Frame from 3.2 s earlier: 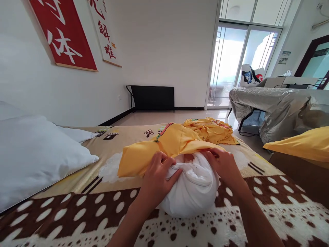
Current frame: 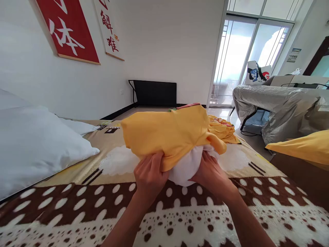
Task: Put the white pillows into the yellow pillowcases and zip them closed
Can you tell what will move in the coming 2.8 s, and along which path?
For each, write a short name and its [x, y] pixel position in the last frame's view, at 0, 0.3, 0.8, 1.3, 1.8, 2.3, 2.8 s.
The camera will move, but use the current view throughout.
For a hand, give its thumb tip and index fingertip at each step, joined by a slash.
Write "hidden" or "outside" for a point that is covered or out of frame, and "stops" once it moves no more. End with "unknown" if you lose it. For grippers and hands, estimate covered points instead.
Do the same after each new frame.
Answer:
white pillow: [188, 166] [164, 188] [165, 181] [157, 186] [146, 188] [149, 202] hidden
yellow pillowcase with carrot print: [167, 132] [134, 160] [119, 168] [111, 167] [107, 165] [137, 164] hidden
left hand: [159, 159]/[164, 155] [150, 168]/[162, 157] [155, 160]/[151, 172] [146, 164]/[147, 164] [139, 161]/[143, 159] [198, 190]/[203, 180] unknown
right hand: [190, 176]/[193, 150] [157, 209]/[144, 192] [152, 221]/[133, 211] [145, 233]/[130, 225] [155, 208]/[145, 197] [184, 179]/[173, 171] unknown

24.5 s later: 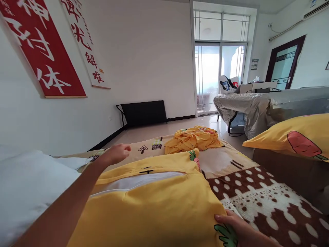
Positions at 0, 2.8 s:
white pillow: [136, 183] [182, 182]
yellow pillowcase with carrot print: [152, 202] [191, 200]
right hand: [217, 219]/[212, 219] [208, 150]/[212, 150]

